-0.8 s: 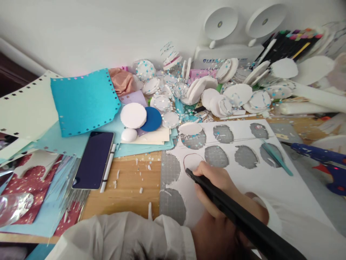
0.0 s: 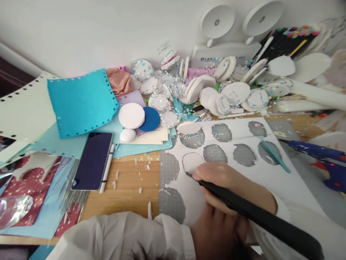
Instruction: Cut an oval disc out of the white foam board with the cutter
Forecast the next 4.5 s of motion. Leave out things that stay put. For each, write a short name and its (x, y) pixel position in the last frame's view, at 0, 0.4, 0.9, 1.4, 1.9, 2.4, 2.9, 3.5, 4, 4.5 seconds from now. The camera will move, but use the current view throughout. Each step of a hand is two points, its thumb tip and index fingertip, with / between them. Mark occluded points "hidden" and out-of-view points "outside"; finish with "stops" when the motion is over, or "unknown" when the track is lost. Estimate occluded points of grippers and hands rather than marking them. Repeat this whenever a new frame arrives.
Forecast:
black utility knife: (246, 209) (258, 184) (257, 193) (258, 196) (255, 212) (263, 199) (263, 201) (261, 186) (265, 177) (261, 166)
right hand: (208, 186)/(203, 189) (216, 179)/(207, 171) (215, 184)/(205, 181) (213, 185)/(202, 183) (213, 188)/(201, 190) (213, 183)/(206, 186) (212, 186)/(203, 188) (217, 182)/(207, 185) (222, 182)/(212, 181) (220, 174)/(213, 180)

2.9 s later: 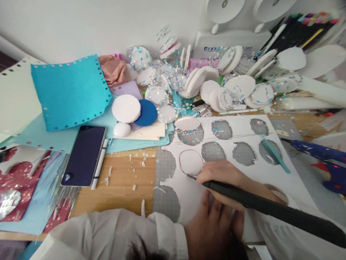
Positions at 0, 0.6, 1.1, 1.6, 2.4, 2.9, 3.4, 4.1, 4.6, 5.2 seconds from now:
black utility knife: (262, 204) (262, 188) (267, 179) (264, 168) (267, 140) (264, 132) (274, 149) (262, 172) (263, 184) (261, 190)
left hand: (239, 225)/(243, 207) (236, 223)/(243, 209) (236, 224)/(242, 209) (234, 223)/(241, 210) (237, 225)/(241, 209) (230, 223)/(242, 210) (228, 234)/(243, 212) (237, 227)/(243, 213) (242, 226)/(242, 209) (244, 230)/(243, 209)
right hand: (209, 185)/(199, 188) (215, 182)/(203, 184) (219, 182)/(209, 181) (218, 173)/(210, 180) (250, 128)/(231, 136) (252, 116)/(232, 127) (233, 147)/(229, 142) (213, 160)/(214, 157) (209, 160)/(211, 158) (208, 164)/(209, 161)

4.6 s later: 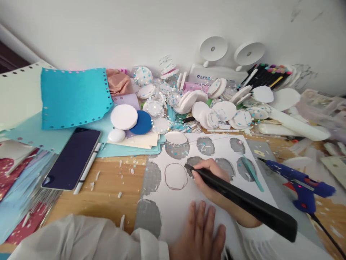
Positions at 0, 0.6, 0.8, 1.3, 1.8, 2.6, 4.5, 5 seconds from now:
black utility knife: (238, 197) (237, 203) (235, 202) (238, 212) (244, 215) (242, 221) (212, 223) (207, 228)
right hand: (194, 172)/(196, 170) (194, 176)/(194, 173) (193, 175)/(193, 173) (194, 178)/(194, 180) (198, 180)/(199, 179) (196, 185)/(199, 188) (188, 198)/(191, 196) (189, 198)/(197, 213)

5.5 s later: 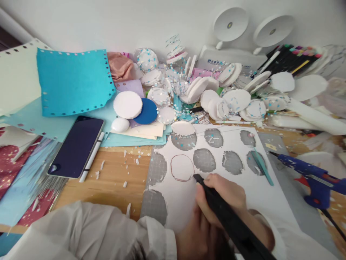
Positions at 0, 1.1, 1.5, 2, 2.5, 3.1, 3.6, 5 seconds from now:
black utility knife: (228, 219) (226, 220) (231, 221) (231, 222) (250, 221) (273, 193) (273, 168) (266, 170)
left hand: (219, 234)/(228, 214) (226, 237)/(232, 212) (222, 234)/(230, 212) (225, 237)/(232, 213) (221, 235)/(230, 215) (225, 235)/(231, 216) (221, 236)/(232, 221) (218, 238)/(235, 224)
right hand: (200, 186)/(207, 195) (198, 186)/(205, 195) (201, 188)/(206, 193) (199, 187)/(204, 192) (201, 185)/(209, 192) (207, 172)/(214, 181) (233, 147)/(235, 144) (234, 157)/(230, 150)

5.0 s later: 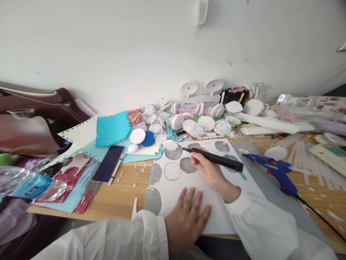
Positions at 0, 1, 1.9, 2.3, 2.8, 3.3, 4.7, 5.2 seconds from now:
black utility knife: (213, 158) (200, 146) (197, 150) (197, 153) (199, 152) hidden (192, 149) (193, 147)
left hand: (202, 224)/(211, 207) (202, 220)/(208, 209) (207, 215)/(202, 198) (206, 214)/(203, 201) (205, 216)/(206, 203) (203, 215)/(207, 206) stops
right hand: (192, 153)/(193, 150) (184, 146)/(188, 150) (178, 152)/(183, 155) stops

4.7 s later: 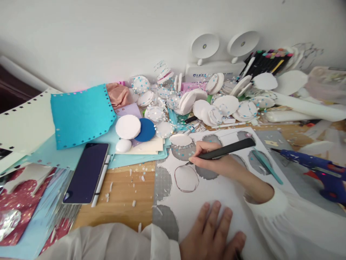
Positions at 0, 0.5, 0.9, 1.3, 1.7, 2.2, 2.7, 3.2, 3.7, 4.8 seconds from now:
black utility knife: (223, 151) (223, 148) (222, 145) (222, 147) (216, 146) (215, 146) (213, 147) (214, 145) (228, 140) (210, 147)
right hand: (191, 158)/(202, 161) (193, 155)/(204, 158) (196, 149)/(208, 154) (196, 151)/(198, 154) (191, 152)/(196, 157) (190, 154)/(194, 158) (187, 158)/(190, 157) (189, 154)/(194, 158) (201, 146)/(208, 153) (187, 159)/(192, 156)

